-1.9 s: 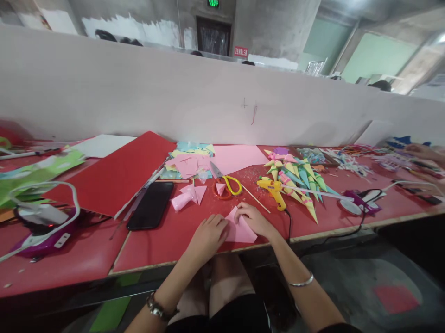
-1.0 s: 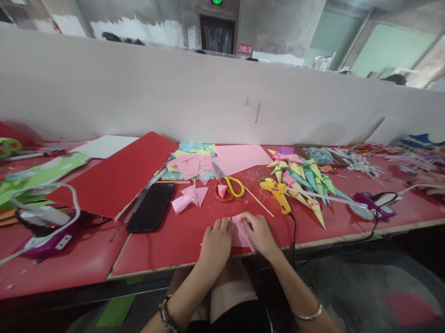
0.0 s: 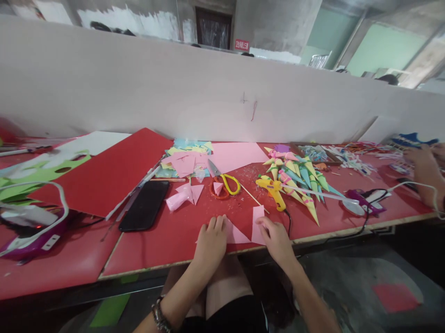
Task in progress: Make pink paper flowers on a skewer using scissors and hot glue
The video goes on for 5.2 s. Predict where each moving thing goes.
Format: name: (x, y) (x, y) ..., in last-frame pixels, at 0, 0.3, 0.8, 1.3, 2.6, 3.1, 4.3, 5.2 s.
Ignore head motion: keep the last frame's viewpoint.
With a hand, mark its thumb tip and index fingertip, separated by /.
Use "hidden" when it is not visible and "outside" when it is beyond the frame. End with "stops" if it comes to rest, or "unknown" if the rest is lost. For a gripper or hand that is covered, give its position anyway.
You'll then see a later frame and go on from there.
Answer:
pink origami paper sheet: (234, 235) (231, 233) (209, 228) (216, 223) (221, 232) (219, 230) stops
pink paper strip: (258, 225) (266, 222) (219, 212) hidden hidden hidden hidden hidden
left hand: (218, 231)/(226, 218) (216, 229)/(223, 215) (214, 215)/(211, 226) unknown
right hand: (260, 225)/(254, 225) (268, 226)/(260, 223) (227, 220)/(227, 206) (225, 233)/(225, 212) (236, 236)/(233, 239) (233, 226)/(237, 233) (232, 222)/(236, 230) (212, 257)/(203, 245)

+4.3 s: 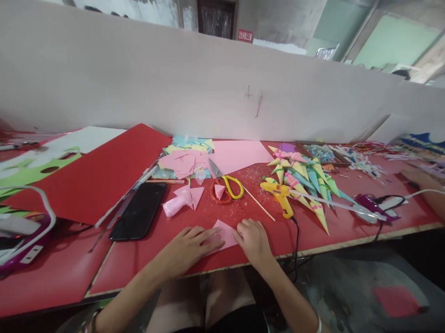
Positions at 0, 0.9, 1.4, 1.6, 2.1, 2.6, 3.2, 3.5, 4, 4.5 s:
pink origami paper sheet: (224, 236) (222, 236) (223, 238) (225, 237) (222, 238) (221, 238) (221, 238) (224, 229) (216, 259) (220, 253)
left hand: (202, 247)/(224, 242) (201, 257)/(219, 231) (201, 258)/(219, 231) (200, 256)/(219, 244) (169, 267)/(195, 266) (160, 269)/(196, 264) (171, 268)/(197, 259) (219, 241)/(214, 218) (200, 246)/(211, 250) (217, 262)/(212, 252)
right hand: (235, 228)/(239, 237) (214, 270)/(204, 256) (252, 250)/(244, 241) (258, 245)/(249, 238) (258, 245)/(248, 239) (215, 276)/(213, 253) (256, 247)/(250, 236) (247, 246)/(248, 224) (250, 245)/(225, 234) (233, 262)/(221, 254)

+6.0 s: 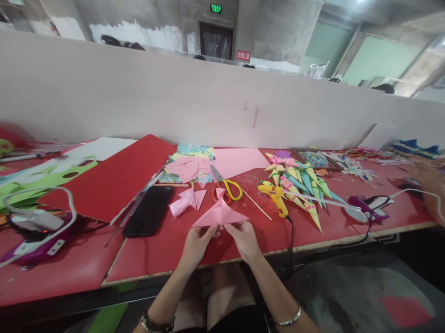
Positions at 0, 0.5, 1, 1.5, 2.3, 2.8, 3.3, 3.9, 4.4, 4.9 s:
pink origami paper sheet: (220, 215) (221, 218) (219, 221) (213, 229) (207, 224) (210, 223) (215, 224) (215, 234) (211, 233) (214, 226)
left hand: (219, 224)/(220, 227) (216, 225)/(216, 233) (216, 232)/(219, 230) (218, 231)/(217, 234) (213, 227)/(213, 234) (210, 224)/(209, 232) (213, 228)/(214, 234) (217, 233)/(219, 236) (214, 227)/(212, 240) (219, 235)/(221, 230)
right hand: (224, 223)/(221, 223) (222, 225)/(218, 226) (218, 229)/(216, 226) (214, 237)/(211, 234) (214, 234)/(211, 240) (218, 233)/(217, 237) (220, 229)/(219, 227) (222, 232)/(224, 225) (217, 229)/(223, 243) (222, 225)/(221, 229)

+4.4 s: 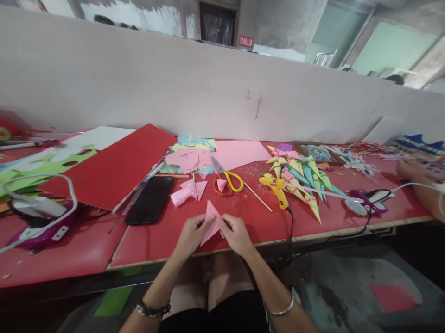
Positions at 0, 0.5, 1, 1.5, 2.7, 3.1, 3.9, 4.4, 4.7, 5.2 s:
pink origami paper sheet: (211, 222) (215, 216) (216, 214) (213, 224) (219, 234) (210, 224) (212, 215) (212, 226) (217, 227) (217, 226)
left hand: (214, 217)/(213, 229) (220, 225)/(221, 219) (218, 221)/(218, 233) (216, 221)/(214, 230) (223, 230)/(209, 240) (211, 220)/(209, 232) (210, 210)/(206, 224) (210, 214)/(206, 230) (213, 219)/(210, 234) (222, 224)/(218, 237)
right hand: (218, 219)/(224, 232) (223, 215)/(221, 219) (219, 218)/(223, 228) (219, 220)/(225, 233) (223, 211)/(226, 223) (212, 226)/(216, 234) (207, 239)/(210, 242) (220, 226)/(218, 225) (222, 222)/(224, 223) (221, 221)/(224, 225)

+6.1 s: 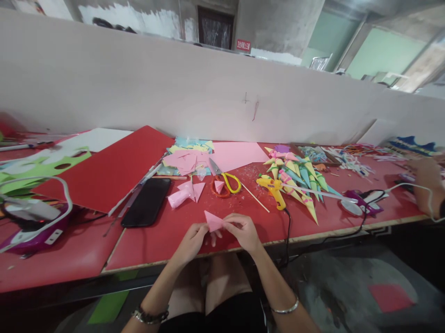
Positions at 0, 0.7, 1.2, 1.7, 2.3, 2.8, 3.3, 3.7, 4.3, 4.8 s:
pink origami paper sheet: (213, 222) (212, 221) (215, 227) (216, 232) (217, 227) (214, 221) (207, 217) (202, 212) stops
small folded pink paper triangle: (219, 186) (219, 186) (219, 186) (219, 186) (219, 186) (219, 186) (219, 186) (218, 186) (214, 187) (216, 209)
left hand: (211, 224)/(216, 243) (220, 228)/(215, 242) (220, 232)/(211, 252) (221, 237)/(210, 254) (220, 230)/(218, 246) (212, 222)/(208, 243) (206, 218)/(204, 237) (201, 214)/(206, 229) stops
right hand: (222, 224)/(220, 227) (219, 224)/(217, 224) (215, 227)/(219, 234) (216, 225)/(219, 233) (221, 213)/(215, 219) (217, 218)/(220, 230) (214, 227)/(218, 241) (218, 188)/(218, 194) (220, 186)/(218, 187) (219, 214)/(213, 211)

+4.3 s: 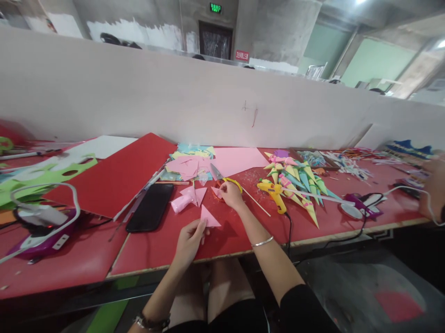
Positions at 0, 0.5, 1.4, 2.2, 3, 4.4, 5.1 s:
pink origami paper sheet: (209, 218) (208, 217) (202, 215) (209, 218) (207, 216) (203, 207) (203, 195)
small folded pink paper triangle: (216, 191) (219, 213) (221, 216) (221, 228) (227, 211) stops
wooden skewer: (256, 202) (256, 202) (256, 202) (256, 202) (256, 202) (222, 212) (217, 207)
left hand: (208, 219)/(207, 235) (207, 219)/(206, 235) (206, 221)/(209, 228) (213, 225)/(215, 237) (211, 223)/(216, 230) (200, 213)/(193, 227) (210, 201)/(207, 205)
right hand: (222, 191)/(220, 191) (221, 218)/(215, 215) (228, 222)/(224, 222) (222, 220)/(219, 220) (237, 210)/(234, 206) (238, 227)/(238, 234) (233, 219)/(234, 223)

